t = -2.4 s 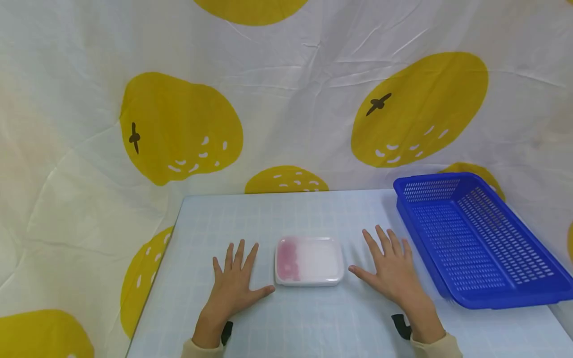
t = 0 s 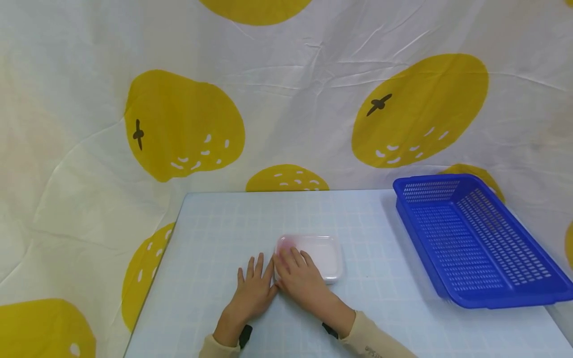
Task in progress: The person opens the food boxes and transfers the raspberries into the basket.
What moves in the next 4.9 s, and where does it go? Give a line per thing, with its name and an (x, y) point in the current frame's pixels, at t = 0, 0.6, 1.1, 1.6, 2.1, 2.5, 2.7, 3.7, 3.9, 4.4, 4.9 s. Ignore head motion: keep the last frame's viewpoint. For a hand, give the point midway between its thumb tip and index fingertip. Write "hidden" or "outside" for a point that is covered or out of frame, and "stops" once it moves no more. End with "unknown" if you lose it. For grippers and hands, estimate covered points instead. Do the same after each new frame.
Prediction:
translucent plastic lid: (310, 257) (311, 256) (309, 254) (312, 250) (334, 231) (357, 229) (363, 230) (363, 257) stops
right hand: (274, 272) (274, 271) (275, 266) (283, 253) (333, 226) (374, 205) (382, 203) (378, 226) (378, 223) (382, 220) (381, 218)

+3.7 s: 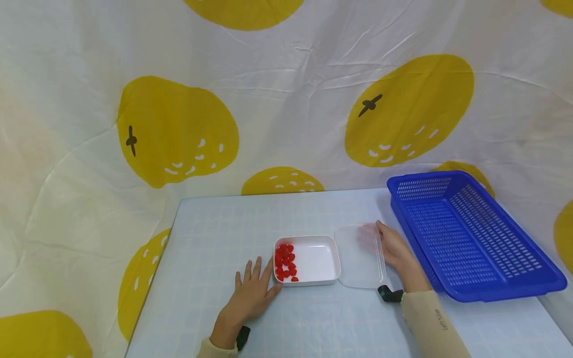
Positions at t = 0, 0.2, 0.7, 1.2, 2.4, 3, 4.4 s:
right hand: (373, 225) (373, 222) (377, 219) (375, 217) (332, 226) (306, 238) (276, 258)

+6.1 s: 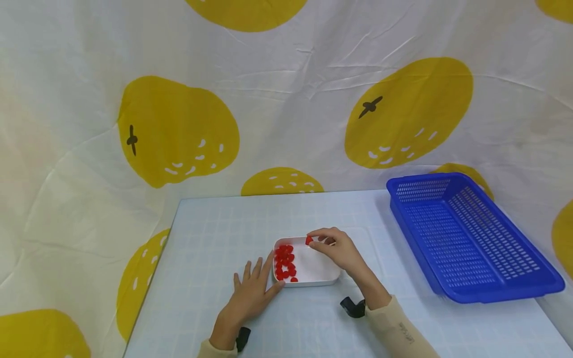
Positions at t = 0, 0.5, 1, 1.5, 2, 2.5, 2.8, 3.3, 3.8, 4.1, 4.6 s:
red raspberry: (309, 240) (329, 229) (360, 213) (398, 200) (424, 185) (419, 199) (411, 214) hidden hidden hidden hidden
right hand: (308, 242) (330, 230) (362, 214) (404, 199) (427, 185) (420, 199) (422, 197) (405, 180) (355, 201) (327, 219) (295, 243)

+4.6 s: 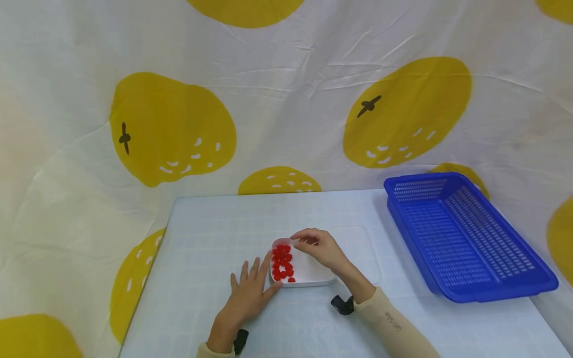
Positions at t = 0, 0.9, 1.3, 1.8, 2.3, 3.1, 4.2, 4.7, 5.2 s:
red raspberry: hidden (285, 251) (285, 251) (285, 251) (285, 252) (286, 249) (309, 235) (331, 221) (368, 202)
right hand: (293, 243) (280, 254) (283, 255) (282, 254) (283, 254) (285, 250) (310, 234) (335, 221) (375, 202)

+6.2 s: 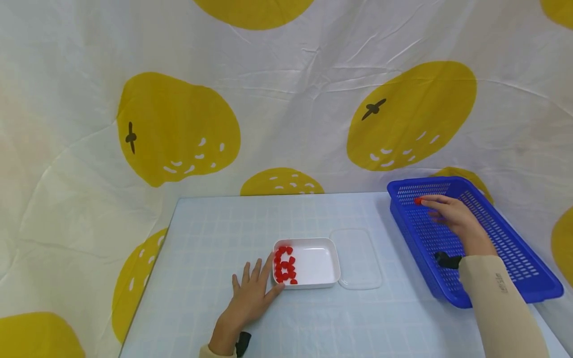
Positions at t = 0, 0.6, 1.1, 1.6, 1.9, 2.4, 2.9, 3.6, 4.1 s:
right hand: (421, 201) (418, 205) (412, 185) (369, 197) (340, 212) (304, 240) (294, 251) (289, 259) (290, 261)

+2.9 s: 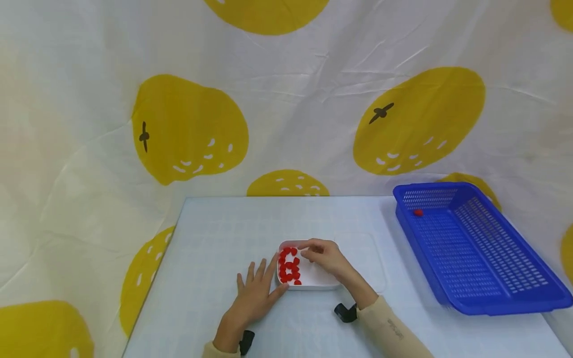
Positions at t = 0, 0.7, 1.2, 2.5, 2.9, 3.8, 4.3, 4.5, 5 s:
red raspberry: (295, 262) (295, 262) (296, 260) (300, 253) (305, 248) (353, 222) (389, 205) (400, 199) (416, 198)
right hand: (299, 252) (294, 260) (295, 262) (300, 255) (304, 251) (355, 222) (393, 205) (405, 200) (418, 199)

